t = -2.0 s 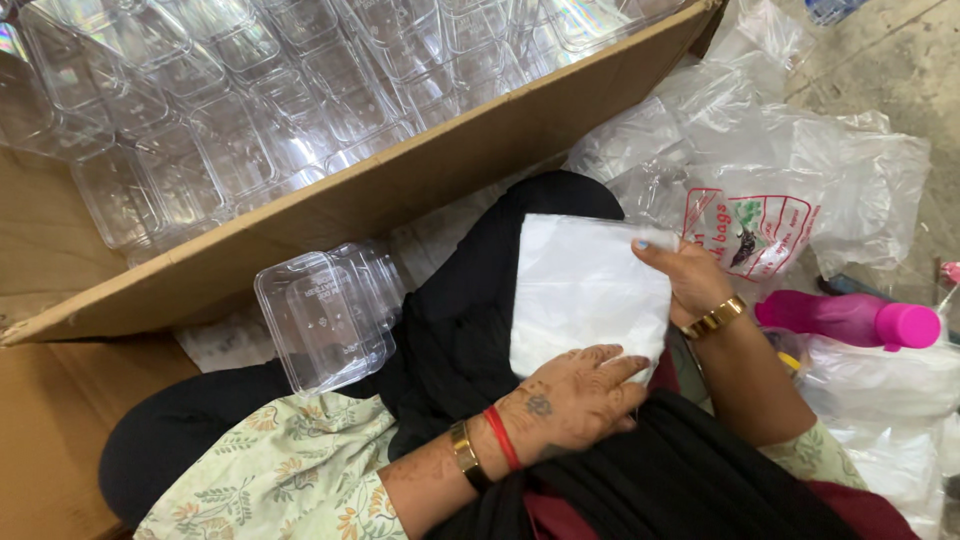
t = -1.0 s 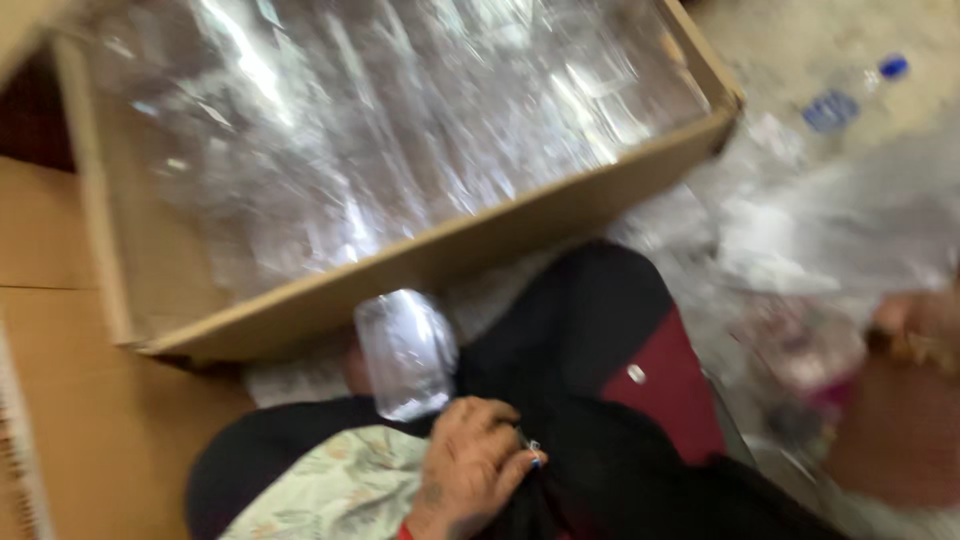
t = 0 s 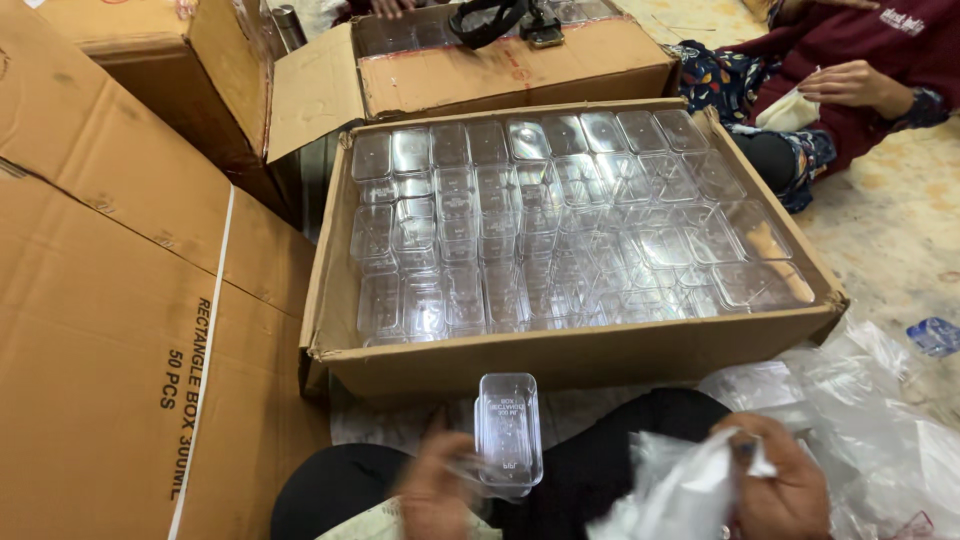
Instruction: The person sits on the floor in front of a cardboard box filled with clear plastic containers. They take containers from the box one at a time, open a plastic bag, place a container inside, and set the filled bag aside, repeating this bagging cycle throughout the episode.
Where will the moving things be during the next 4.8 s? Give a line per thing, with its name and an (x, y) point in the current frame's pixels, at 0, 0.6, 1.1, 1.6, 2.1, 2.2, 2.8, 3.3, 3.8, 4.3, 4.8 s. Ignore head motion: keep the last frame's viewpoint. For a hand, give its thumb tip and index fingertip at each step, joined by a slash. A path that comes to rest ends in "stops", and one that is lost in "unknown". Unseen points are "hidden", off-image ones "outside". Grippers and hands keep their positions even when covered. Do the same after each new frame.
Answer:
bundle of white plastic bags: (678, 488) outside (595, 486) outside (536, 520) (538, 521) (555, 486) (562, 486) outside (810, 495) (748, 494)
clear rectangular plastic container: (509, 428) (509, 428) (509, 428) (509, 428) (509, 428) (509, 428) (520, 425) (482, 445) (548, 496) (874, 384) hidden
thin translucent plastic bag: hidden hidden hidden (556, 507) (522, 458) (521, 456) (528, 433) (486, 447) (549, 502) (876, 386) hidden
left hand: (440, 457)/(460, 438) (584, 522)/(580, 502) (564, 480)/(566, 474) (487, 456)/(487, 452) (476, 421)/(477, 398) (474, 418)/(481, 401) (489, 406)/(489, 383) (452, 414)/(465, 410) (495, 463)/(501, 460) (501, 418)/(482, 395) (580, 443)/(563, 394)
right hand: (732, 442)/(716, 438) (634, 504)/(622, 487) (630, 480)/(615, 483) (587, 491)/(592, 486) (573, 437)/(559, 404) (569, 441)/(558, 409) (557, 423)/(554, 391) (568, 466)/(558, 415) (609, 525)/(561, 472) (881, 418)/(865, 408) (753, 405)/(737, 413)

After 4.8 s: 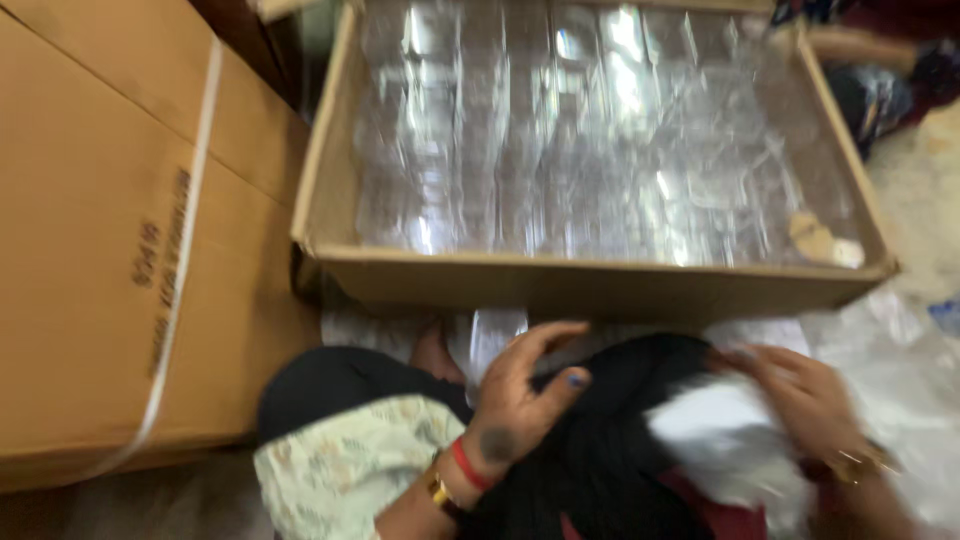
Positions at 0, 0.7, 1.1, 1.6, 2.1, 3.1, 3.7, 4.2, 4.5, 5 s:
bundle of white plastic bags: (727, 442) (567, 425) (553, 430) (556, 424) (574, 423) (583, 455) (568, 455) (601, 457) (557, 410) (560, 410)
thin translucent plastic bag: hidden hidden hidden hidden (515, 373) (525, 374) (552, 405) (504, 379) (529, 366) (514, 360)
left hand: (581, 379)/(571, 326) (525, 360)/(527, 340) (543, 392)/(549, 355) (535, 389)/(542, 365) (511, 328)/(515, 329) (499, 322)/(506, 328) (545, 364)/(542, 374) (469, 318)/(481, 322) (488, 333)/(485, 321) (487, 337)/(495, 312)
right hand: (756, 362)/(736, 367) (586, 349)/(579, 338) (582, 374)/(566, 337) (591, 360)/(577, 329) (575, 357)/(563, 322) (598, 391)/(566, 385) (572, 384)/(565, 364) (565, 403)/(548, 403) (571, 334)/(561, 332) (564, 371)/(559, 344)

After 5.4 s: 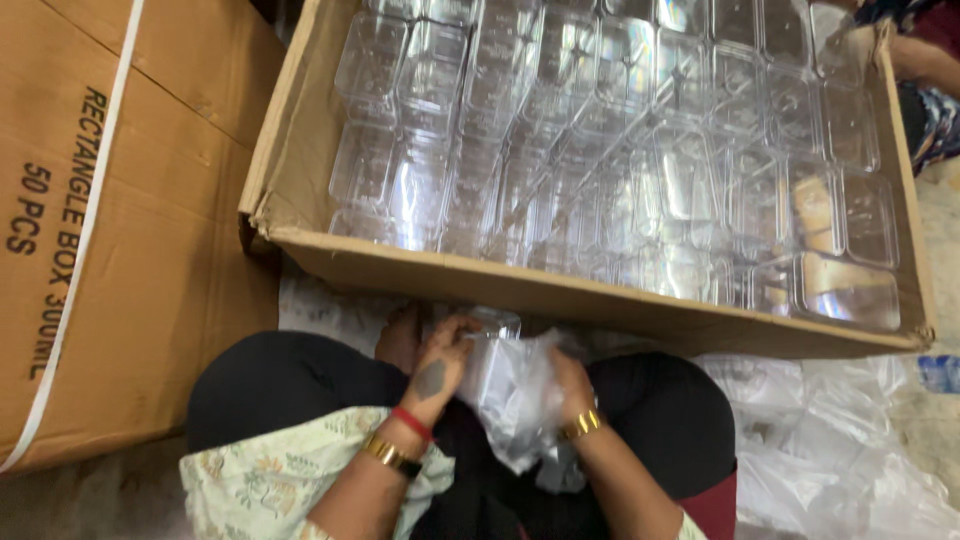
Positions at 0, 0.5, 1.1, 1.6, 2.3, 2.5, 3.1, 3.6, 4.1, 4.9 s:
bundle of white plastic bags: (537, 420) (500, 496) (676, 509) (611, 498) (539, 434) (533, 429) (520, 440) (526, 428) (545, 435) (522, 412)
clear rectangular plastic container: (502, 372) (440, 417) (793, 421) (834, 436) hidden hidden hidden hidden hidden hidden
clear rectangular plastic container: hidden (479, 345) (479, 345) (479, 345) (479, 345) (479, 345) (479, 345) (479, 345) (487, 348) (499, 351)
thin translucent plastic bag: (510, 382) (437, 409) (792, 420) (834, 436) hidden hidden hidden hidden hidden hidden
thin translucent plastic bag: hidden hidden hidden hidden hidden (534, 401) (525, 416) (528, 399) (521, 377) (515, 333)
left hand: (468, 341)/(476, 321) (375, 332)/(389, 336) (478, 388)/(454, 342) (566, 479)/(567, 389) (523, 372)/(521, 355) (499, 349)/(500, 346) (506, 356)/(508, 354) (509, 351)/(510, 347) (464, 304)/(475, 310) (474, 297)/(474, 293)
right hand: (540, 351)/(525, 341) (484, 419)/(474, 381) (772, 455)/(753, 417) (652, 402)/(635, 388) (551, 342)/(539, 343) (547, 353)/(543, 344) (529, 359)/(526, 353) (539, 334)/(534, 341) (553, 340)/(514, 357) (530, 324)/(530, 308)

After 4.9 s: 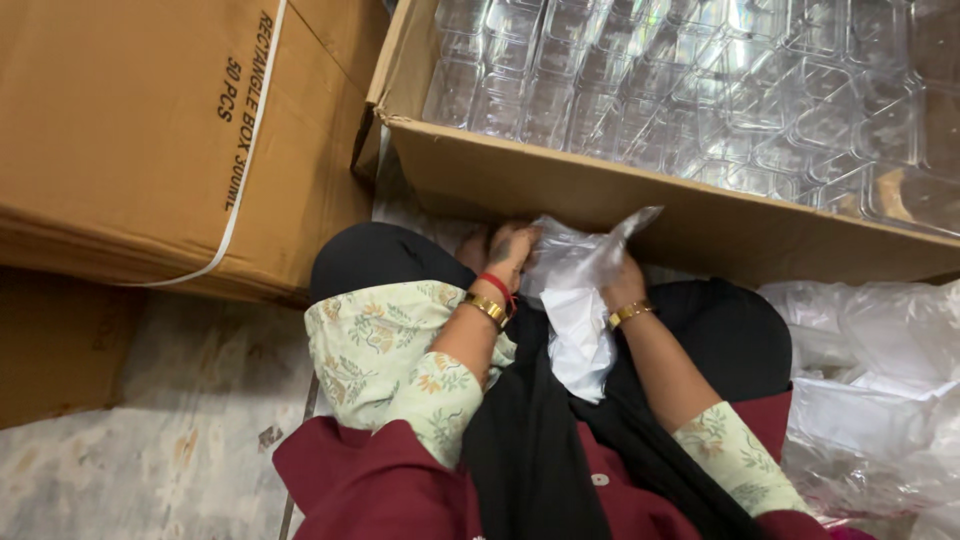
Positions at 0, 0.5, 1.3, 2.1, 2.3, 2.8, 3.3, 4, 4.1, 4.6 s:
bundle of white plastic bags: (579, 333) (584, 346) (630, 407) (800, 408) (804, 403) (578, 326) (562, 327) (579, 324) (588, 324) (585, 335)
clear rectangular plastic container: (562, 267) (576, 269) (647, 287) (924, 421) hidden hidden hidden hidden hidden hidden
thin translucent plastic bag: (578, 255) (579, 264) (637, 290) (931, 429) outside hidden hidden hidden hidden hidden
left hand: (541, 224)/(541, 222) (544, 240)/(547, 226) (570, 254)/(559, 228) (549, 247)/(533, 208) (552, 242)/(537, 204) (605, 278)/(592, 234) (571, 252)/(570, 252) (560, 247)/(564, 250) (545, 239)/(551, 242) (555, 237)/(562, 237)
right hand: (592, 251)/(592, 239) (586, 245)/(575, 242) (687, 348)/(663, 309) (876, 371)/(947, 420) (885, 376)/outside (626, 231)/(602, 237) (591, 266)/(586, 265) (626, 254)/(604, 263) (630, 260)/(618, 265) (575, 273)/(569, 273)

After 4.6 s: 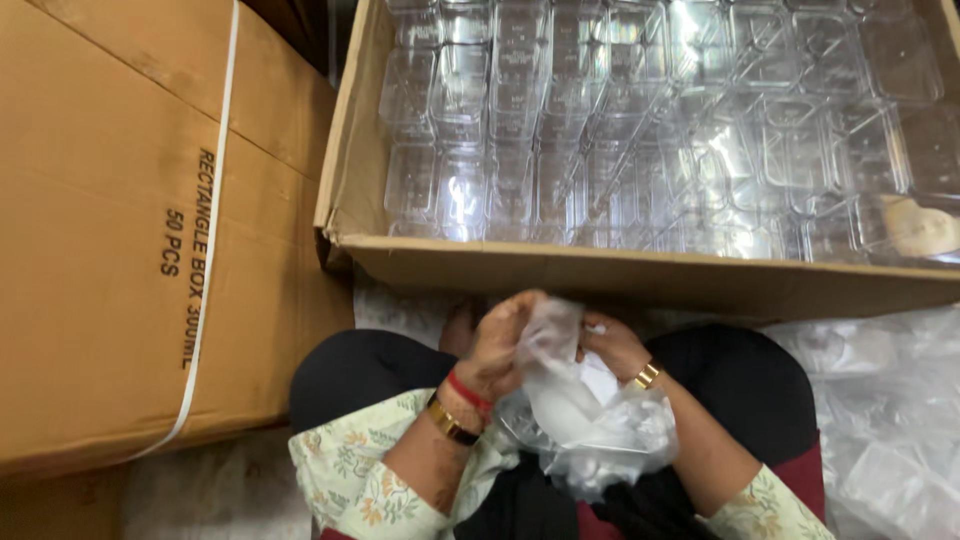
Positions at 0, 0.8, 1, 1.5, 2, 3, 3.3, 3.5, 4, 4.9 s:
bundle of white plastic bags: (593, 397) (624, 413) (571, 421) (597, 348) (607, 386) hidden hidden hidden hidden (621, 406)
clear rectangular plastic container: hidden hidden hidden hidden hidden (553, 316) (548, 308) (546, 299) (558, 306) (578, 340)
thin translucent plastic bag: (555, 360) (585, 300) (575, 237) (581, 293) (550, 322) (558, 323) (551, 312) (548, 304) (562, 307) (579, 339)
left hand: (539, 314)/(546, 312) (502, 288)/(511, 279) (551, 314)/(559, 303) (549, 264)/(556, 273) (505, 262)/(507, 266) (512, 275)/(515, 271) (510, 271)/(514, 269) (510, 271)/(514, 271) (512, 282)/(517, 285) (551, 321)/(570, 331)
right hand: (571, 332)/(564, 332) (607, 318)/(596, 319) (572, 325)/(563, 313) (590, 301)/(586, 299) (578, 345)/(559, 351) unknown

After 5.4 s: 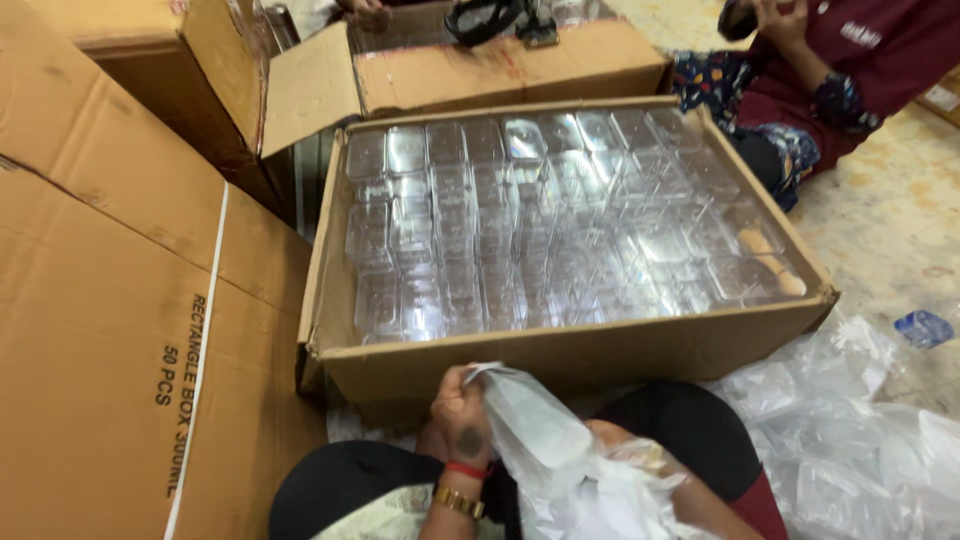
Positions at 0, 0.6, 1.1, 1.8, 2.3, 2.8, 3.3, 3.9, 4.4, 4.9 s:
bundle of white plastic bags: (622, 507) outside outside outside (582, 538) (556, 515) (555, 516) (553, 516) (550, 517) (558, 523)
clear rectangular plastic container: (540, 424) (579, 518) (576, 481) (621, 481) hidden hidden hidden hidden hidden hidden
thin translucent plastic bag: (533, 420) (575, 514) (571, 478) (614, 476) hidden hidden hidden hidden hidden hidden
stack of clear plastic containers: hidden hidden hidden hidden hidden (603, 268) (603, 268) (603, 268) (614, 280) (617, 286)
left hand: (477, 376)/(484, 374) (557, 453)/(554, 453) (516, 407)/(514, 440) (521, 365)/(537, 382) (454, 334)/(441, 356) (542, 274)/(524, 255) (605, 262)/(583, 270) (602, 266)/(586, 280) (584, 260)/(564, 274) (607, 277)/(566, 272)
right hand: (576, 442)/(567, 449) outside/(581, 518) outside/(649, 493) outside/(657, 469) (812, 453)/(844, 405) (484, 489)/(472, 487) (498, 496)/(488, 491) (501, 507)/(491, 496) (496, 502)/(486, 487) (497, 508)/(485, 488)

